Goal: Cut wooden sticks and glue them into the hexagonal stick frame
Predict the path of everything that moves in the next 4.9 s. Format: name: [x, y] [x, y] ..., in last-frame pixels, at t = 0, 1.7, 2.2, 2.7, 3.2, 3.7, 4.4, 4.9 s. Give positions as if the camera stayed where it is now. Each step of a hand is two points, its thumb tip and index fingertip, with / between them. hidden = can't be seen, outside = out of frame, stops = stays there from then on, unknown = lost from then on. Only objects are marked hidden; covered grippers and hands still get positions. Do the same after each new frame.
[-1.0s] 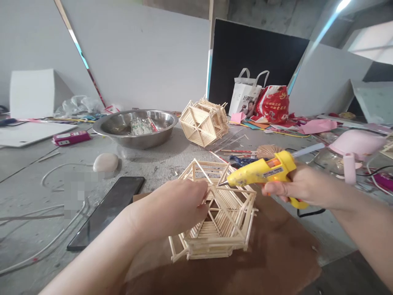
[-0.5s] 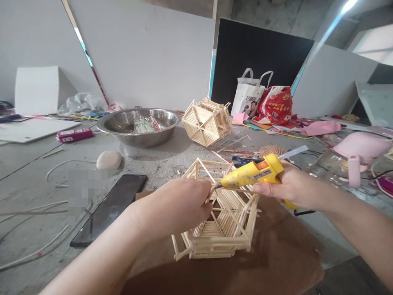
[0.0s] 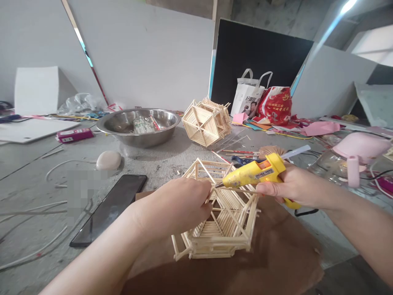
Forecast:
yellow hot glue gun: [263, 174] [282, 163] stops
left hand: [210, 198]/[203, 204] [207, 199]/[201, 204] [207, 201]/[203, 205] [208, 201]/[204, 205] [208, 200]/[204, 205] [209, 201]/[204, 205] [202, 185]/[204, 186] [213, 193]/[206, 192]

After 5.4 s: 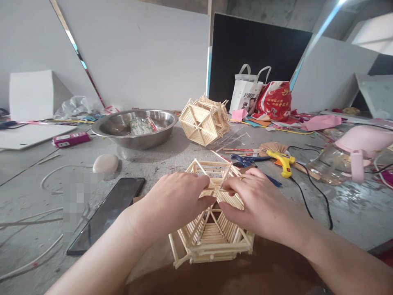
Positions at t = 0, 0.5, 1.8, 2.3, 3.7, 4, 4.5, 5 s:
left hand: [211, 197]/[204, 194] [204, 203]/[206, 194] [215, 204]/[217, 188] [208, 199]/[215, 191] [209, 206]/[224, 188] [209, 205]/[225, 187] [213, 206]/[223, 189] [205, 201]/[225, 188]
right hand: [224, 201]/[226, 195] [225, 200]/[223, 185] [227, 203]/[221, 186] [226, 202]/[221, 185] stops

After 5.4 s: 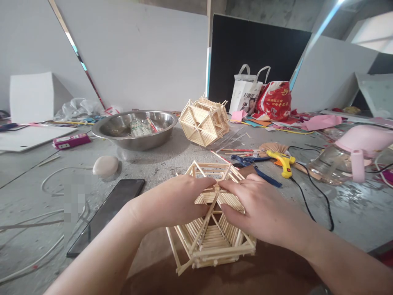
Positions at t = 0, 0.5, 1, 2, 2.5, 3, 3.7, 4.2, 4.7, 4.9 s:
left hand: [205, 205]/[227, 187] [208, 202]/[224, 191] [211, 206]/[224, 189] [216, 207]/[222, 190] [195, 181]/[197, 168] unknown
right hand: [227, 203]/[219, 185] [226, 204]/[218, 186] [226, 204]/[218, 185] [224, 207]/[220, 186] [255, 183]/[249, 173] [251, 195]/[242, 188] [245, 179]/[236, 171] [236, 182]/[234, 179] [238, 181]/[234, 180] [242, 182]/[236, 181]

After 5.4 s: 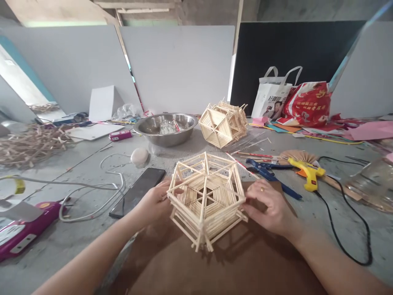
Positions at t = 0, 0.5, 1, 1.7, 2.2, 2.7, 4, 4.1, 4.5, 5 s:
left hand: [177, 196]/[185, 197] [188, 172]/[189, 172] [196, 177]/[197, 182] [196, 176]/[200, 182] [198, 175]/[202, 179] [197, 178]/[206, 179] [201, 193]/[206, 177] [201, 193]/[206, 177] [201, 187]/[203, 181] [200, 188]/[202, 184]
right hand: [246, 204]/[248, 204] [226, 174]/[216, 168] [218, 174]/[209, 173] [210, 176]/[199, 167] [211, 176]/[198, 167] [210, 175]/[201, 170] [209, 183]/[202, 168] [209, 183]/[202, 168] [217, 172]/[215, 171] [222, 193]/[235, 195]

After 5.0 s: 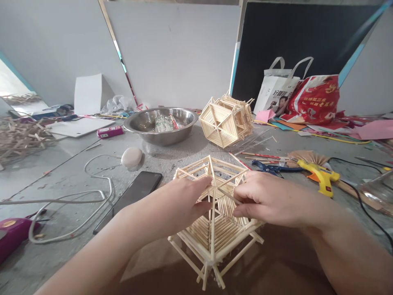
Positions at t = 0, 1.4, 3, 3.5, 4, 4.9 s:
open hexagonal stick frame: [215, 219] [210, 197] [204, 188] [199, 190] stops
wooden stick: [237, 204] [257, 184] [268, 181] [243, 189] [252, 206] [252, 206]
left hand: [207, 205]/[208, 197] [236, 237]/[233, 231] [216, 221]/[218, 222] [194, 228]/[204, 216] outside outside/[258, 289]
right hand: [235, 211]/[250, 213] [256, 205]/[260, 198] [263, 176]/[266, 189] [248, 191]/[253, 202] [263, 169]/[261, 171] [252, 142]/[252, 140]

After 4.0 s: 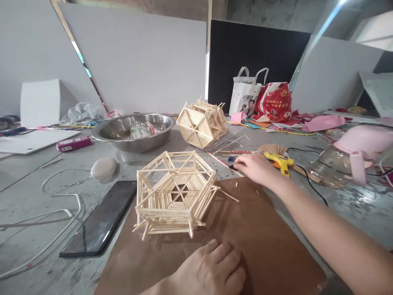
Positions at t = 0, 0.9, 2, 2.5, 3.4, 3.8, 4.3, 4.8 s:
open hexagonal stick frame: [176, 194] [176, 194] [175, 200] [174, 201] [173, 200] [172, 201] [170, 200] [165, 201]
wooden stick: hidden hidden [185, 189] [183, 195] [184, 195] [183, 194] [183, 194] [235, 173]
left hand: [245, 288]/[243, 272] [240, 277]/[235, 269] [172, 167]/[177, 168] [163, 173]/[171, 174] [166, 179]/[175, 177] [167, 180]/[175, 182] [167, 179]/[175, 180] [165, 166]/[170, 161]
right hand: [235, 165]/[234, 167] [226, 142]/[226, 140] [182, 184]/[185, 185] [180, 190]/[181, 192] [180, 190]/[181, 192] [179, 190]/[180, 193] [179, 190]/[182, 192] [228, 167]/[231, 172]

